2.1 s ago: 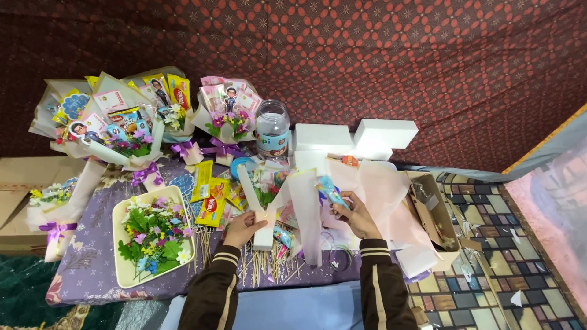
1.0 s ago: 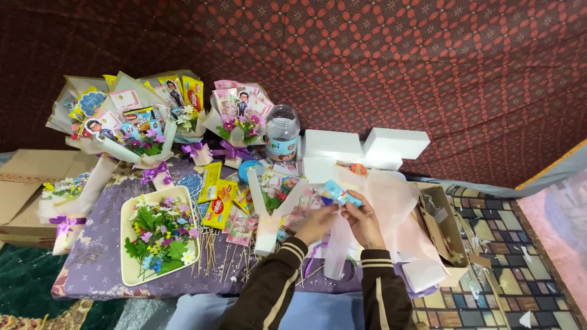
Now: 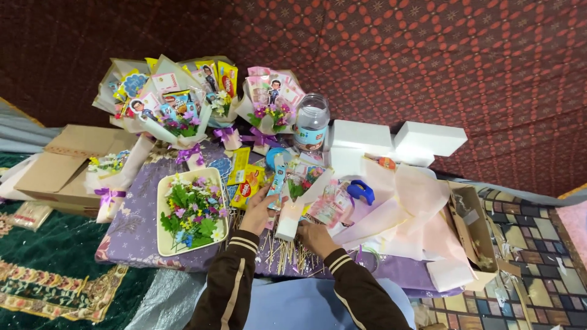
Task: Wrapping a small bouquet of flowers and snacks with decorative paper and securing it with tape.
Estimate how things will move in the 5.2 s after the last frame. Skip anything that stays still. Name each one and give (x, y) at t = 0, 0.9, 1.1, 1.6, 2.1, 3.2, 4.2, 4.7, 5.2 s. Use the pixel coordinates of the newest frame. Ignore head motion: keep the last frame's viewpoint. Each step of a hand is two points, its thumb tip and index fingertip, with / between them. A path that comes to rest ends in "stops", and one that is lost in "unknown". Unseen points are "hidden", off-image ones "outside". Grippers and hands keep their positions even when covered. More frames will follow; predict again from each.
light blue snack packet: (277, 182) (284, 188) (285, 188) (271, 179) (273, 185) (291, 193) (299, 208) stops
pink banknote in clear sleeve: (328, 205) (317, 206) (317, 204) (311, 173) (285, 175) stops
wooden skewer: hidden hidden hidden hidden hidden (337, 201) (341, 184) (345, 180) (346, 187)
left hand: (279, 194)/(274, 183) (288, 196)/(286, 188) (289, 196)/(288, 188) (275, 184)/(271, 176) (273, 184)/(273, 184) (295, 194)/(297, 189) (302, 205)/(301, 192) (305, 203)/(298, 191) (298, 205)/(302, 193)
right hand: (302, 236)/(300, 235) (353, 189)/(352, 185) (364, 186)/(363, 182) (316, 219)/(311, 213) (312, 218)/(312, 215) (336, 201)/(333, 194) (339, 190)/(354, 171) (360, 184)/(356, 176) (337, 189)/(339, 182)

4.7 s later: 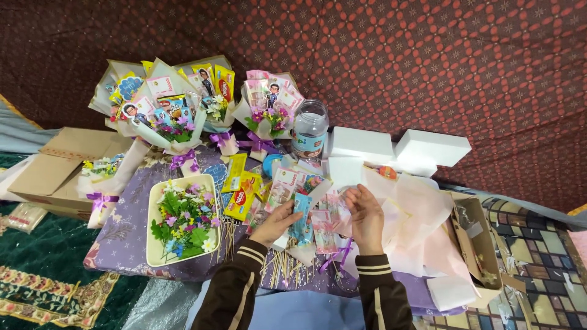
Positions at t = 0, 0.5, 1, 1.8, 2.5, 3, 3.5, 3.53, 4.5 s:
light blue snack packet: (300, 215) (297, 217) (300, 220) (301, 226) (309, 223) (310, 216) (307, 217) (307, 217) (277, 194)
wooden skewer: (349, 190) (349, 198) (354, 193) (336, 195) (342, 194) (335, 196) (326, 199) (326, 200) (288, 218)
left hand: (306, 213)/(299, 200) (299, 215)/(303, 202) (303, 219)/(307, 206) (308, 228)/(307, 221) (307, 239)/(311, 215) (308, 231)/(309, 210) (306, 230)/(307, 217) (306, 230)/(307, 217) (285, 196)/(279, 183)
right hand: (364, 195)/(360, 186) (340, 200)/(342, 192) (341, 195)/(334, 201) (330, 202)/(334, 196) (337, 198)/(340, 195) (330, 198)/(337, 199) (323, 201)/(332, 202) (324, 200)/(333, 201) (286, 234)/(291, 229)

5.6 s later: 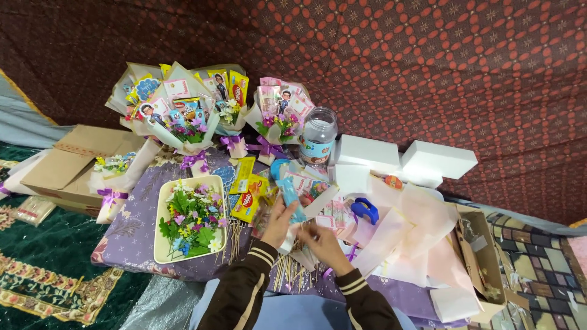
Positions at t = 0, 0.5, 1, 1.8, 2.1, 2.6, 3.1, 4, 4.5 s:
light blue snack packet: (291, 200) (306, 208) (314, 216) (308, 219) (303, 213) (297, 207) (302, 209) (309, 216) (313, 220)
blue tape dispenser: (365, 210) (367, 206) (358, 201) (327, 213) (325, 206) (316, 197) (341, 198) (363, 222) (363, 222)
left hand: (296, 204)/(297, 194) (310, 208)/(312, 202) (318, 215)/(321, 208) (314, 223)/(315, 215) (307, 215)/(309, 209) (301, 207)/(305, 198) (306, 211)/(307, 204) (313, 220)/(314, 210) (317, 225)/(313, 213)
right hand: (300, 236)/(299, 233) (354, 212)/(356, 206) (366, 208)/(361, 205) (330, 220)/(329, 224) (334, 217)/(337, 225) (325, 220)/(329, 223) (355, 206)/(375, 199) (320, 215)/(319, 202) (322, 214)/(332, 202)

